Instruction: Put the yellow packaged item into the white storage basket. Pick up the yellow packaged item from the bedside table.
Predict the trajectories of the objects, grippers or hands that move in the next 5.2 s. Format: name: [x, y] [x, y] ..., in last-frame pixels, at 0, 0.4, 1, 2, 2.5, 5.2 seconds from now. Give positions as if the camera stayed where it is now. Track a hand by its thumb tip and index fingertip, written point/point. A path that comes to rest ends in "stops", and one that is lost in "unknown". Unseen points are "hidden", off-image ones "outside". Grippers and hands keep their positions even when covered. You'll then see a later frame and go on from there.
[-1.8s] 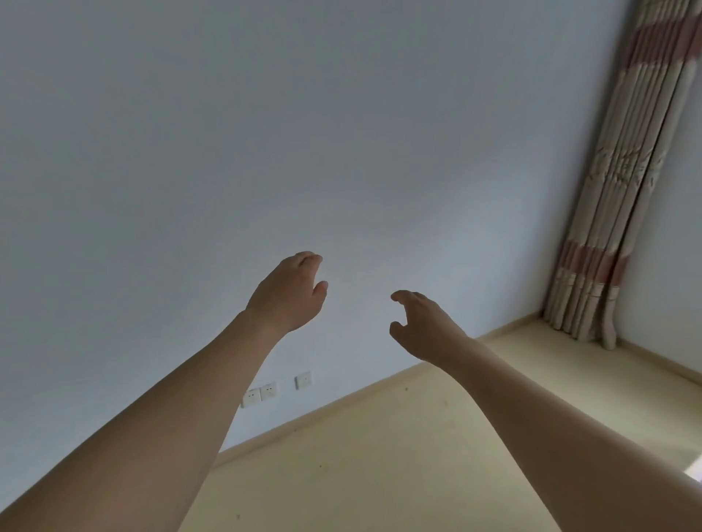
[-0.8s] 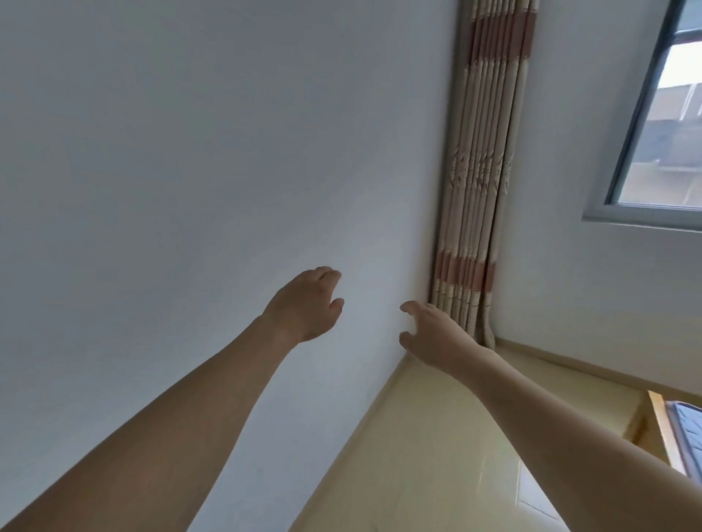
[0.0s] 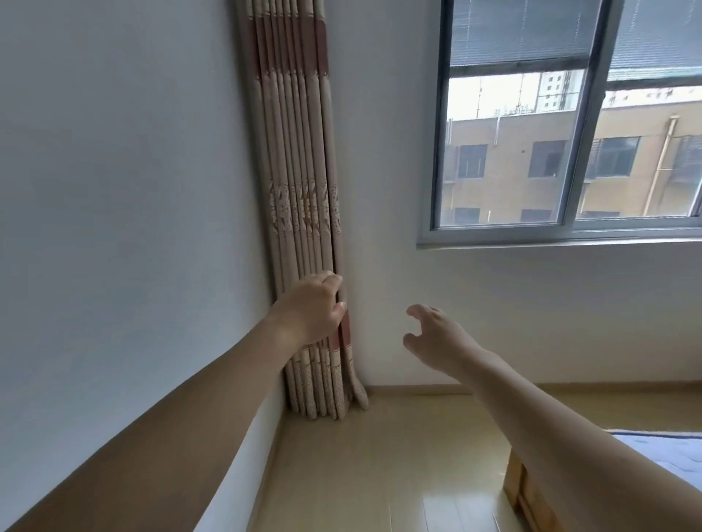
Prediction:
left hand: [343, 301]/[339, 278] [395, 259]/[392, 242] [465, 218]/[466, 208] [592, 204]/[597, 200] [694, 215]/outside outside
right hand: [409, 336]/[407, 308] [428, 279]/[428, 264] [485, 234]/[490, 227] [609, 216]/[619, 212] outside outside

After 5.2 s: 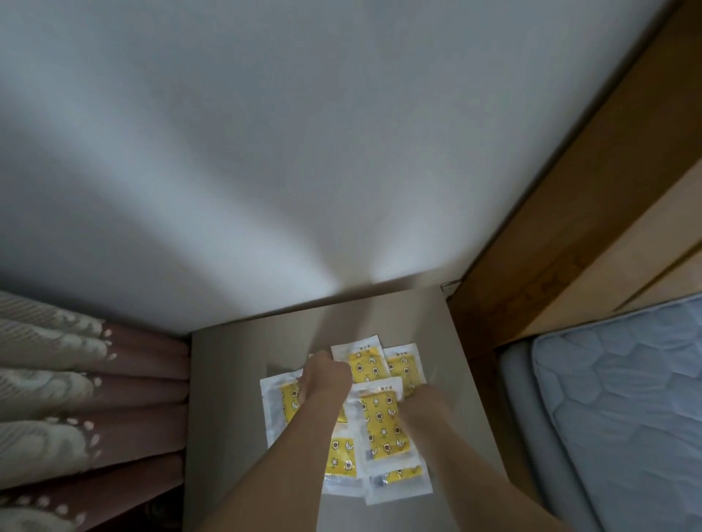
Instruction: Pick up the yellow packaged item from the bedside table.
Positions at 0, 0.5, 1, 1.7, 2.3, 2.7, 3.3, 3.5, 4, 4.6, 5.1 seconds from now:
yellow packet in clear wrapper: [363, 365] [351, 348] hidden hidden hidden hidden hidden hidden hidden hidden hidden
yellow packet in clear wrapper: [383, 423] [449, 417] hidden hidden hidden hidden hidden hidden hidden hidden hidden
right hand: [406, 402]/[406, 400] [476, 406]/[474, 402] unknown

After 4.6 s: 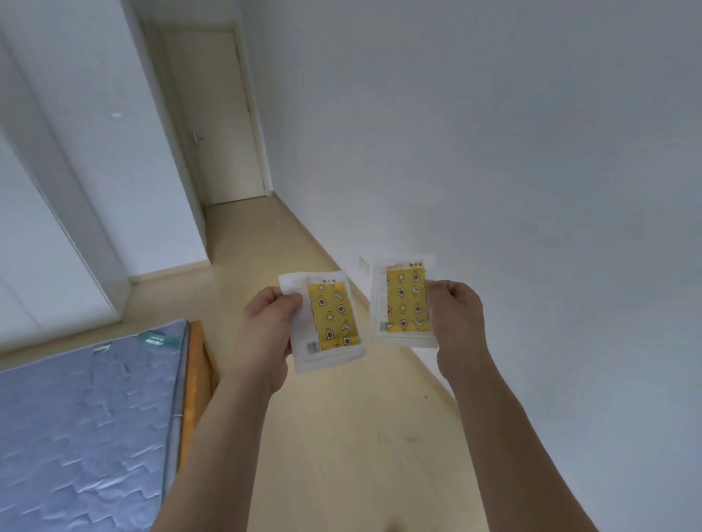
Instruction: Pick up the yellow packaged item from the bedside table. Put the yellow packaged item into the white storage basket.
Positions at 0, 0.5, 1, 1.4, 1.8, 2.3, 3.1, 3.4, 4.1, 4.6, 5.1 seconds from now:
yellow packet in clear wrapper: [325, 319] [280, 220] [253, 172] [245, 159] [209, 145] [133, 147] outside outside outside outside outside
yellow packet in clear wrapper: [404, 302] [332, 216] [291, 170] [273, 155] [230, 142] [150, 145] outside outside outside outside outside
left hand: [297, 302]/[301, 300] [267, 191]/[271, 188] [242, 153]/[245, 151] [238, 143]/[239, 143] [202, 134]/[203, 133] [122, 142]/[125, 141] outside outside outside outside outside
right hand: [430, 290]/[420, 290] [346, 188]/[343, 189] [297, 147]/[296, 148] [280, 137]/[279, 137] [236, 128]/[235, 128] [154, 134]/[153, 136] outside outside outside outside outside

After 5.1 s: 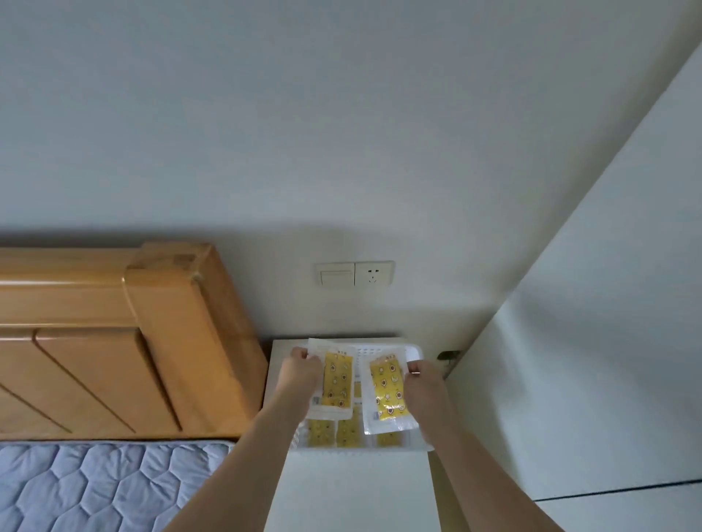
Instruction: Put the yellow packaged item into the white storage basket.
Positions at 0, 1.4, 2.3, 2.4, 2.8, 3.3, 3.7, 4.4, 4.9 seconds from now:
yellow packet in clear wrapper: [332, 380] [325, 392] [339, 456] [339, 456] hidden hidden hidden hidden hidden
yellow packet in clear wrapper: [386, 388] [353, 401] [378, 458] [378, 458] hidden hidden hidden hidden hidden
left hand: [311, 361]/[314, 358] [320, 392]/[317, 369] [28, 433]/outside outside unknown
right hand: [413, 383]/[399, 378] [366, 395]/[360, 382] [196, 348]/[185, 296] [43, 438]/[30, 361] unknown

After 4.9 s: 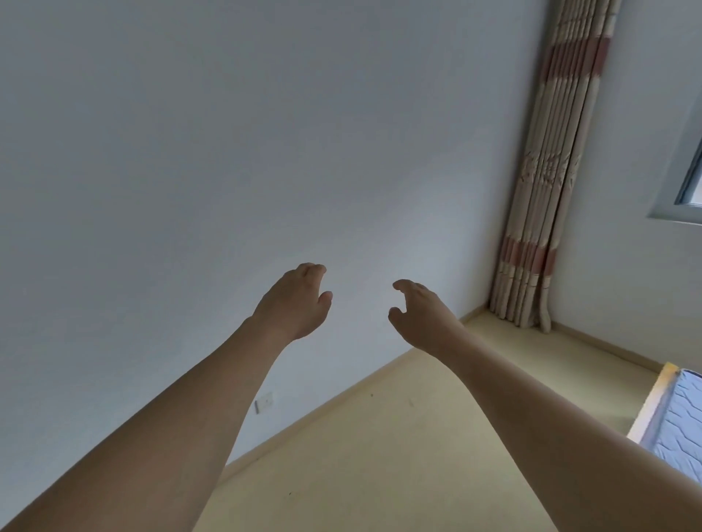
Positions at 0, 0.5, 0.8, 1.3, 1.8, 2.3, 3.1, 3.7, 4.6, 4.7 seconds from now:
left hand: [326, 289]/[321, 266] [383, 218]/[382, 206] [420, 220]/[420, 211] [484, 198]/[486, 191] [557, 194]/[560, 187] [612, 197]/[618, 190] outside outside outside outside
right hand: [397, 306]/[396, 281] [428, 234]/[430, 223] [454, 232]/[457, 223] [507, 208]/[511, 202] [579, 202]/[588, 197] [630, 205]/[640, 202] outside outside outside outside

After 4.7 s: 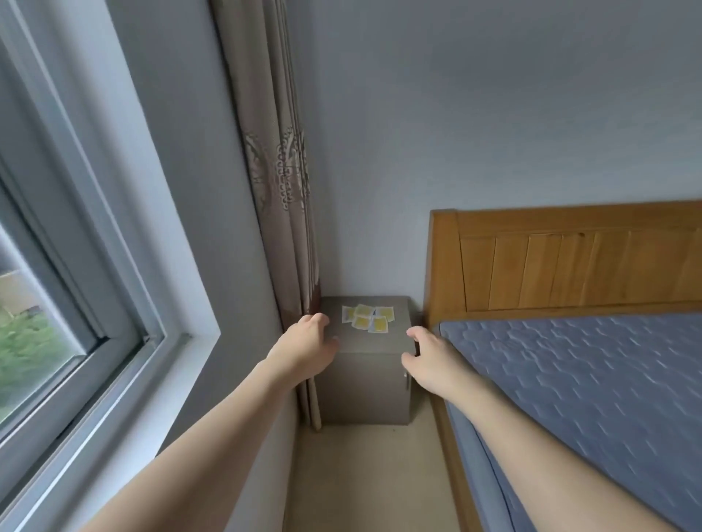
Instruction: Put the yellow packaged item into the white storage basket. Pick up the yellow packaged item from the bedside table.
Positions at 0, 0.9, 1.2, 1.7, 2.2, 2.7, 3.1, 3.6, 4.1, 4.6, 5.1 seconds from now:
yellow packet in clear wrapper: [363, 313] [363, 313] [363, 313] [363, 313] [364, 312] [368, 267] [395, 222] [482, 222] [690, 379] hidden hidden
yellow packet in clear wrapper: [384, 314] [384, 314] [384, 314] [384, 314] [383, 314] [396, 267] [426, 223] [509, 234] outside hidden hidden
left hand: [332, 338]/[326, 326] [355, 255]/[348, 255] [361, 264]/[352, 266] [368, 306]/[354, 306] [364, 310]/[361, 310] [365, 265]/[365, 267] [391, 221]/[391, 223] [478, 218]/[481, 218] [670, 368]/[668, 372] unknown
right hand: [407, 348]/[408, 325] [399, 251]/[402, 249] [394, 260]/[398, 261] [387, 308]/[394, 311] [382, 313]/[389, 319] [401, 268]/[401, 268] [435, 223]/[435, 222] [524, 238]/[524, 235] outside unknown

